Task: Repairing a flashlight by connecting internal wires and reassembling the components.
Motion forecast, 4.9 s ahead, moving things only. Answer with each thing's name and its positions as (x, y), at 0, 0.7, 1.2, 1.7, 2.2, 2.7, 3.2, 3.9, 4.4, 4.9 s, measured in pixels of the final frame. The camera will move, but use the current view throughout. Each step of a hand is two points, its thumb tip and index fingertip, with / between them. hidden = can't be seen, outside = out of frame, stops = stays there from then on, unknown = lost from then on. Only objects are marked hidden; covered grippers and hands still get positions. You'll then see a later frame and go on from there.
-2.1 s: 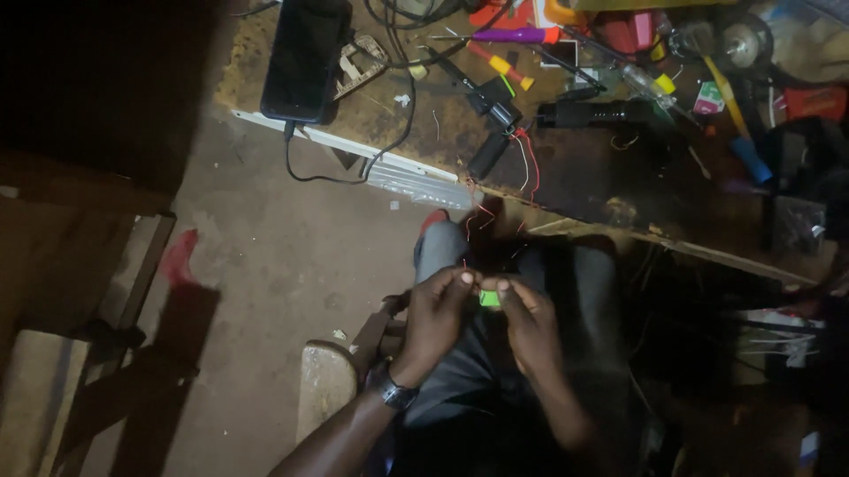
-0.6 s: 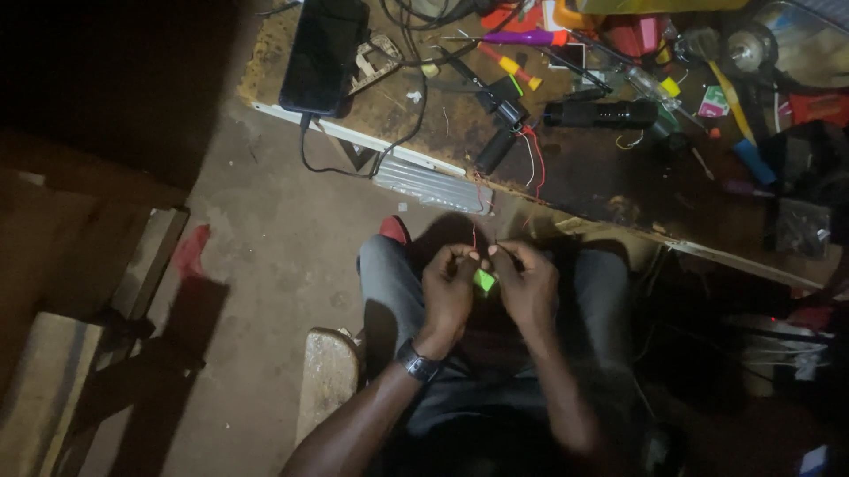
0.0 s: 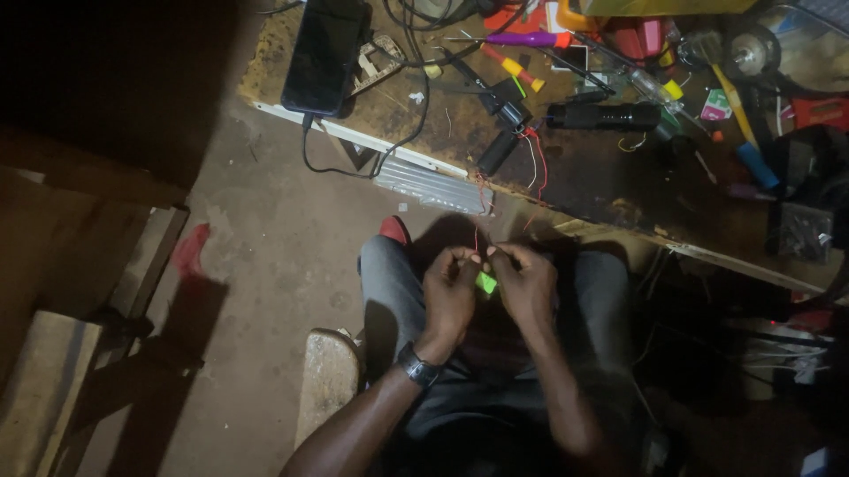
small green battery with wire leads: (487, 282) (488, 282) (488, 282) (488, 282) (490, 281) (489, 281) (495, 295) (505, 297) (508, 297) (539, 274)
left hand: (475, 255)/(476, 255) (475, 257)/(478, 255) (474, 256)/(478, 256) (475, 256)/(479, 257) (477, 256)/(479, 256) (477, 256)/(481, 256) (482, 269)/(484, 268) (495, 271)/(495, 269) (503, 272)/(502, 272) (535, 240)/(537, 238)
right hand: (490, 250)/(488, 248) (487, 246)/(482, 248) (490, 246)/(484, 248) (488, 246)/(483, 248) (490, 245)/(485, 247) (491, 247)/(485, 248) (496, 258)/(491, 260) (528, 261)/(523, 260) (529, 263)/(525, 261) (564, 257)/(562, 251)

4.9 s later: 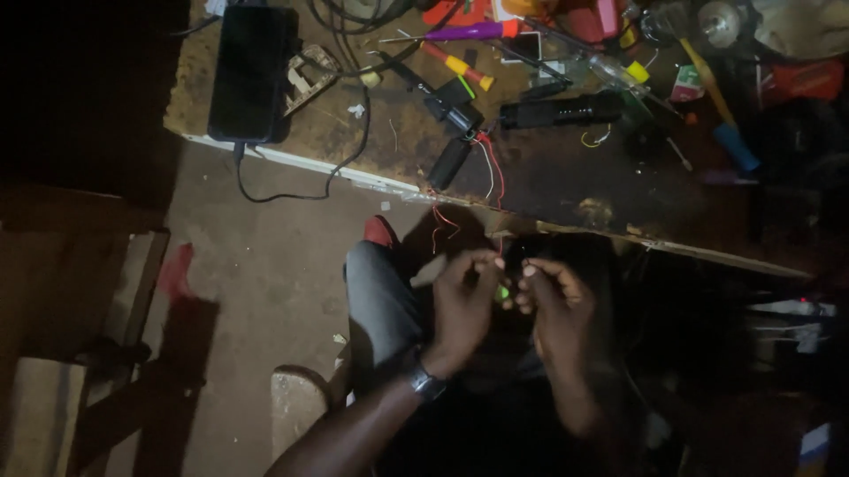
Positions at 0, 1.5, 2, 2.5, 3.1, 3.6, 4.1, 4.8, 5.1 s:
small green battery with wire leads: (503, 291) (481, 262) (475, 257) stops
left hand: (493, 258)/(496, 255) (469, 233)/(472, 227) stops
right hand: (530, 270)/(528, 262) (537, 248)/(526, 247) (492, 160)/(502, 152) (521, 150)/(518, 154) (488, 135)/(455, 116) (477, 122)/(455, 114) (478, 120)/(455, 106) (495, 135)/(457, 112) (494, 131)/(454, 104)

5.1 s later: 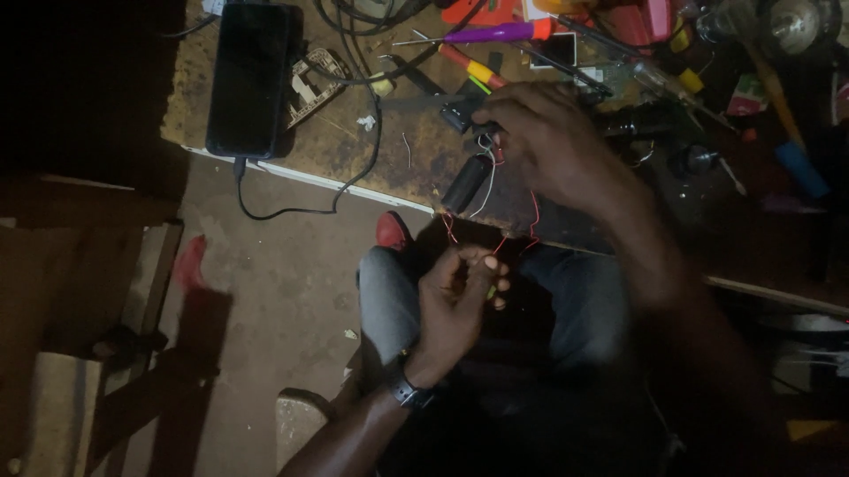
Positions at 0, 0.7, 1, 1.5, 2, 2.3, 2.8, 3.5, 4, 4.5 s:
right hand: (520, 151)/(476, 120) (501, 138)/(475, 121) (503, 139)/(475, 122) (506, 136)/(489, 122) (505, 138)/(491, 122) (513, 139)/(496, 122) (511, 134)/(496, 120) (530, 146)/(503, 121) (520, 195)/(539, 178) (545, 264)/(546, 250)

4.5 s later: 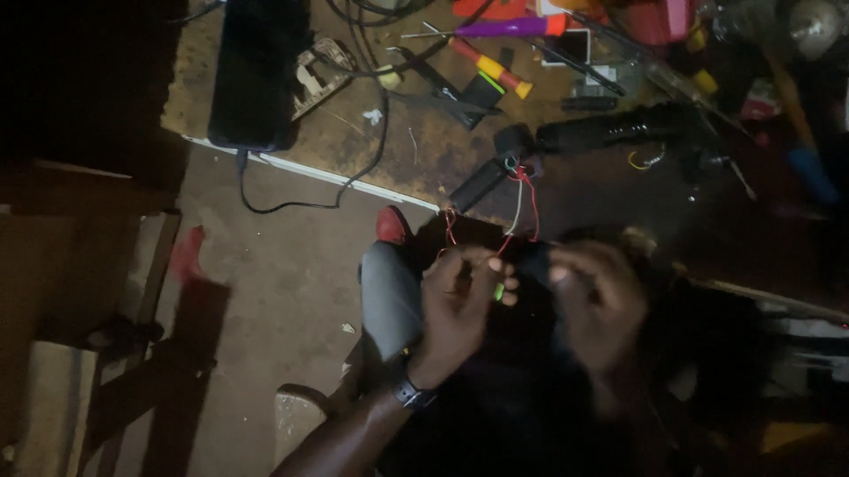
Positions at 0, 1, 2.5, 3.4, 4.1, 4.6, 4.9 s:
small green battery with wire leads: (499, 291) (547, 232) (541, 235) stops
left hand: (499, 261)/(500, 260) (530, 205)/(531, 200) stops
right hand: (555, 268)/(556, 253) (574, 205)/(582, 205) (561, 194)/(562, 190) (557, 194)/(561, 192) stops

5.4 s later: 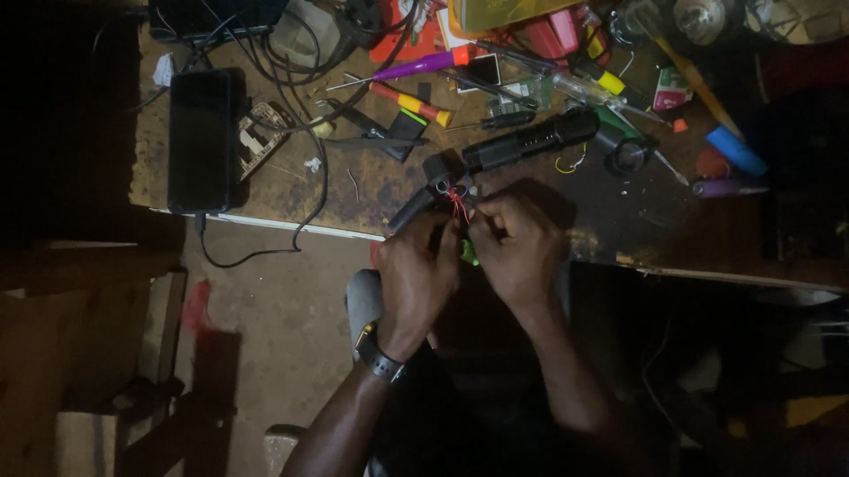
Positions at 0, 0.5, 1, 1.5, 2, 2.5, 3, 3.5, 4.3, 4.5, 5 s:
small green battery with wire leads: (468, 253) (468, 253) (468, 253) (507, 293) (511, 331) (515, 368) (515, 367) (501, 366) (494, 335) (535, 277) (607, 211)
left hand: (454, 226)/(457, 220) (455, 224)/(457, 219) (452, 230)/(456, 224) (499, 272)/(502, 268) (515, 347)/(519, 348) (499, 342)/(501, 350) (505, 336)/(507, 345) (493, 329)/(495, 340) (471, 318)/(475, 319) (456, 304)/(459, 295) (394, 273)/(401, 275)
right hand: (479, 211)/(481, 207) (476, 211)/(481, 207) (482, 213)/(485, 210) (552, 276)/(551, 272) (562, 323)/(549, 329) (553, 330)/(542, 334) (563, 329)/(553, 329) (551, 340)/(552, 328) (494, 345)/(494, 323) (530, 291)/(537, 279) (601, 229)/(620, 220)

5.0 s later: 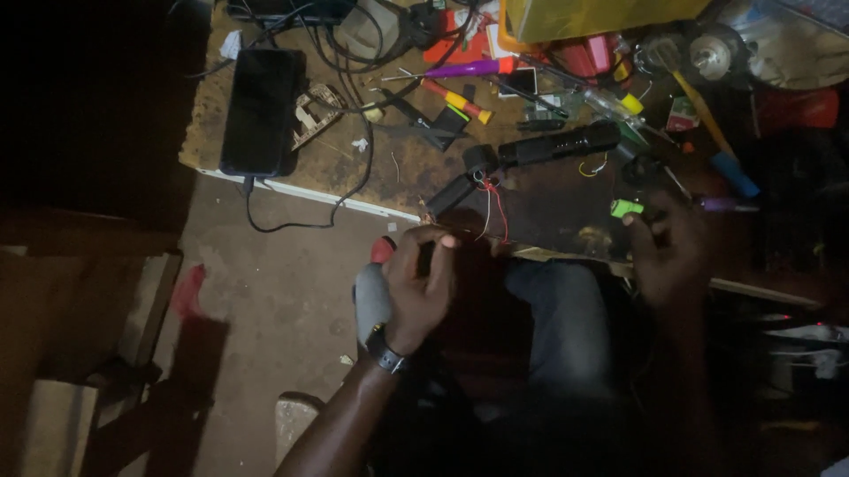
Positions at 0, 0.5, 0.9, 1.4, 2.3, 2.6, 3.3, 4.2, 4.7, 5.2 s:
black flashlight body tube: (558, 144) (558, 144) (553, 149) (552, 160) (546, 158) (554, 158) hidden hidden hidden hidden
left hand: (443, 236)/(448, 239) (436, 233)/(440, 233) (408, 207)/(412, 196) (446, 222)/(438, 199) (428, 214)/(426, 195) (432, 217)/(431, 196) (436, 234)/(433, 205) (455, 218)/(452, 200) (436, 225)/(429, 201) (428, 226)/(422, 202)
right hand: (620, 224)/(638, 216) (527, 213)/(527, 198) (516, 172)/(504, 139) (528, 184)/(514, 149) (526, 176)/(523, 139) (524, 187)/(512, 155) (508, 199)/(503, 185) unknown

